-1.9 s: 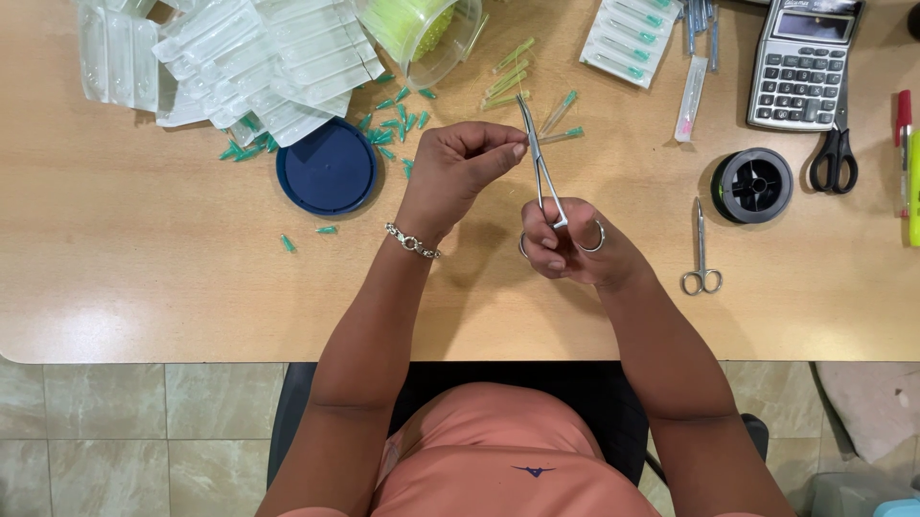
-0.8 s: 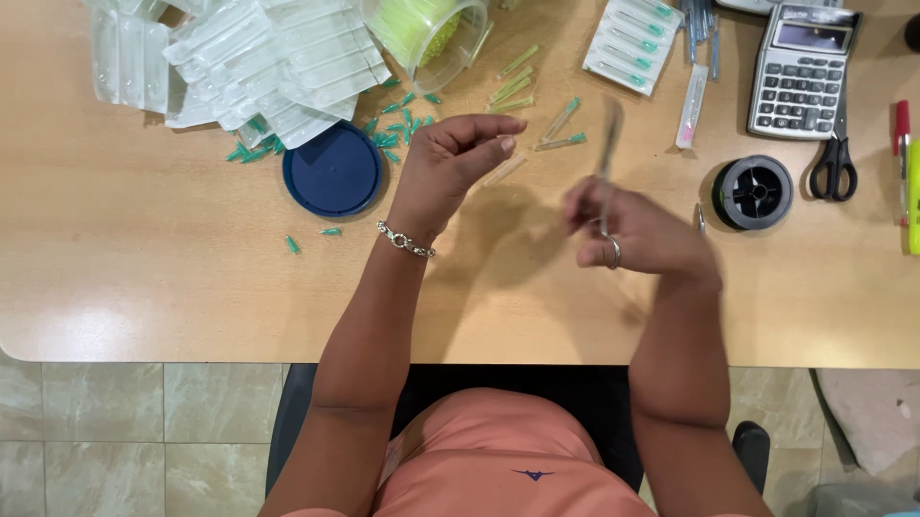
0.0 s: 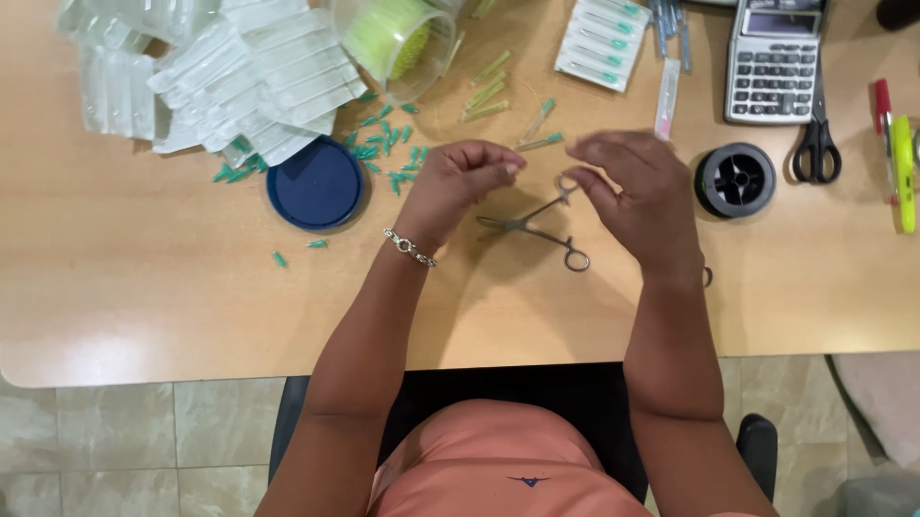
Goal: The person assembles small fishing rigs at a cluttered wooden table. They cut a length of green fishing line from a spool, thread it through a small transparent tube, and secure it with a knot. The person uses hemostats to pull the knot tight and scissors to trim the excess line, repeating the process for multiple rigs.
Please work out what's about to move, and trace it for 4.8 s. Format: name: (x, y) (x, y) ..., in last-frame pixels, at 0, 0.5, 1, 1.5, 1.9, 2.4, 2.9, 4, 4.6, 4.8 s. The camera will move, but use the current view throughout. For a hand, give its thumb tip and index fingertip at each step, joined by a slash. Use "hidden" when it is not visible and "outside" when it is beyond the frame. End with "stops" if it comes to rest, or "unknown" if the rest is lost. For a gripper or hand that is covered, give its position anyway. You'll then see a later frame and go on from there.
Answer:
thin needle with line and yellow tip: (525, 164) (547, 185) (535, 156) (560, 185) (543, 176) (548, 173) (541, 157) (543, 169) (538, 163) (538, 160)
capped needle with green hub: (539, 142) (539, 142) (539, 142) (542, 170) (539, 178) (535, 188) (531, 200) stops
left hand: (517, 170)/(521, 158) (539, 195)/(541, 183) (518, 158)/(525, 140) (545, 204)/(556, 183) (528, 184)/(540, 163) (535, 185)/(547, 164) (530, 173)/(536, 148) (533, 185)/(540, 164) (534, 178)/(537, 159) (535, 172)/(537, 153)
right hand: (564, 168)/(566, 150) (553, 162)/(554, 173) (539, 162)/(544, 171) (566, 157)/(564, 159) (549, 172)/(548, 174) (559, 171)/(557, 175) (549, 177)/(546, 180) (560, 159)/(562, 160) (541, 171)/(547, 174) (553, 163)/(549, 173)

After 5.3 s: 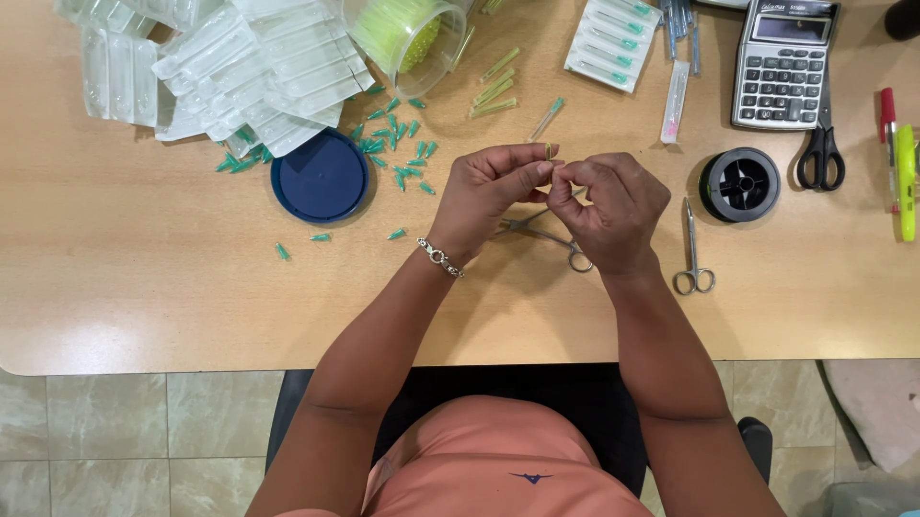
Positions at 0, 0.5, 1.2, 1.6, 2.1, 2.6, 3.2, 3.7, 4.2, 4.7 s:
thin needle with line and yellow tip: (553, 158) (549, 175) (533, 182) (552, 173) (553, 175) (551, 175) (547, 172) (541, 171) (540, 177) (556, 162)
left hand: (552, 167)/(554, 150) (548, 168)/(544, 149) (527, 189)/(528, 152) (540, 177)/(539, 139) (546, 178)/(530, 139) (544, 176)/(529, 148) (536, 171)/(526, 149) (533, 174)/(522, 146) (535, 181)/(520, 159) (490, 167)/(481, 145)
right hand: (570, 162)/(566, 171) (553, 173)/(551, 186) (539, 184)/(538, 184) (557, 173)/(561, 171) (519, 207)/(539, 141) (534, 193)/(541, 134) (530, 196)/(536, 153) (537, 173)/(537, 158) (545, 170)/(544, 173) (564, 154)/(563, 161)

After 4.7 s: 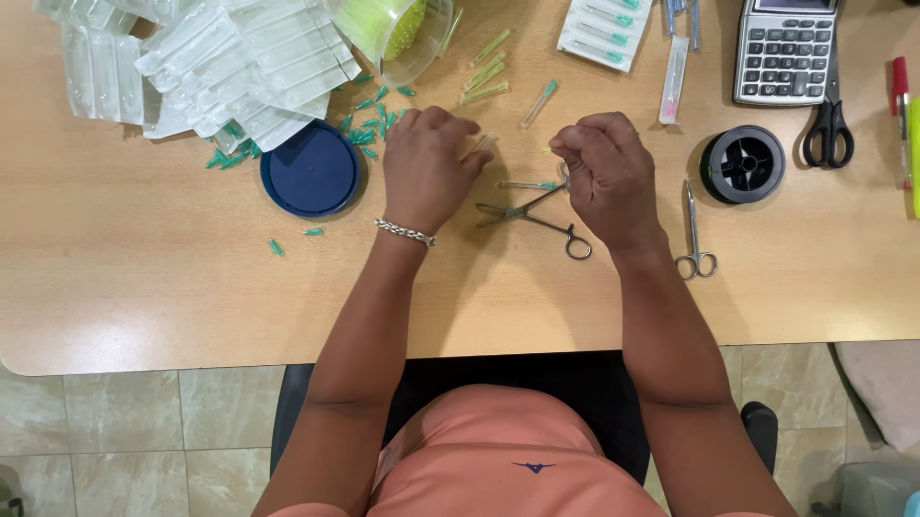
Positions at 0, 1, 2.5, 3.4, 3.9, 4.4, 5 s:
thin needle with line and yellow tip: (548, 148) (550, 147) (535, 155) (542, 159) (536, 159) (534, 153) (503, 127)
small transparent tube: (480, 146) (529, 153) (516, 160) (529, 162) (526, 162) (531, 155) (501, 128)
left hand: (483, 155)/(473, 133) (526, 155)/(539, 146) (545, 171)/(549, 154) (536, 159)/(548, 160) (529, 160)/(542, 133) (534, 157)/(544, 143) (474, 120)/(471, 114)
right hand: (556, 140)/(555, 146) (561, 139)/(561, 142) (548, 152)/(550, 136) (537, 169)/(550, 149) (547, 154)/(555, 149) (541, 143)/(550, 144) (585, 143)/(584, 129)

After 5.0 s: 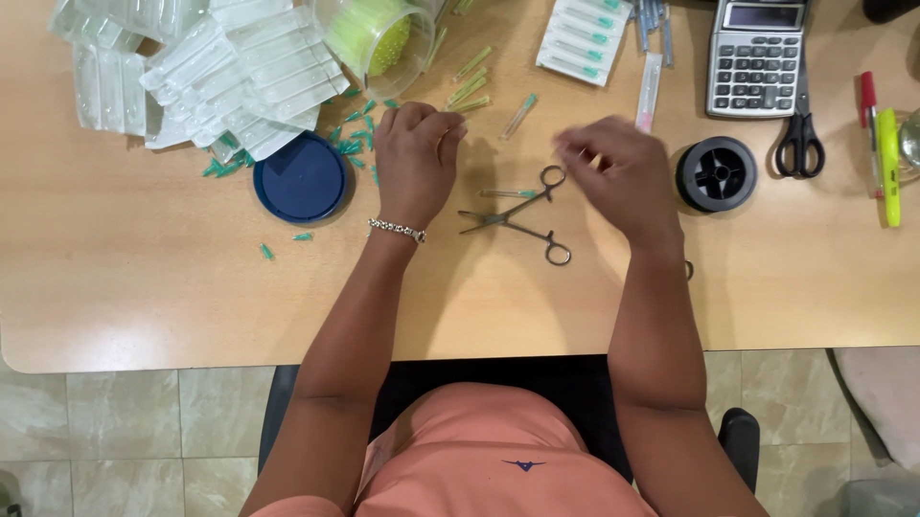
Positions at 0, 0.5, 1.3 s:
thin needle with line and yellow tip: (487, 134) (467, 117) (467, 117)
small transparent tube: (484, 136) (465, 118) (465, 118)
left hand: (459, 128)/(456, 122) (510, 195)/(510, 177) (494, 175)/(496, 172)
right hand: (562, 149)/(559, 136) (530, 196)/(535, 188) (522, 180)/(528, 176)

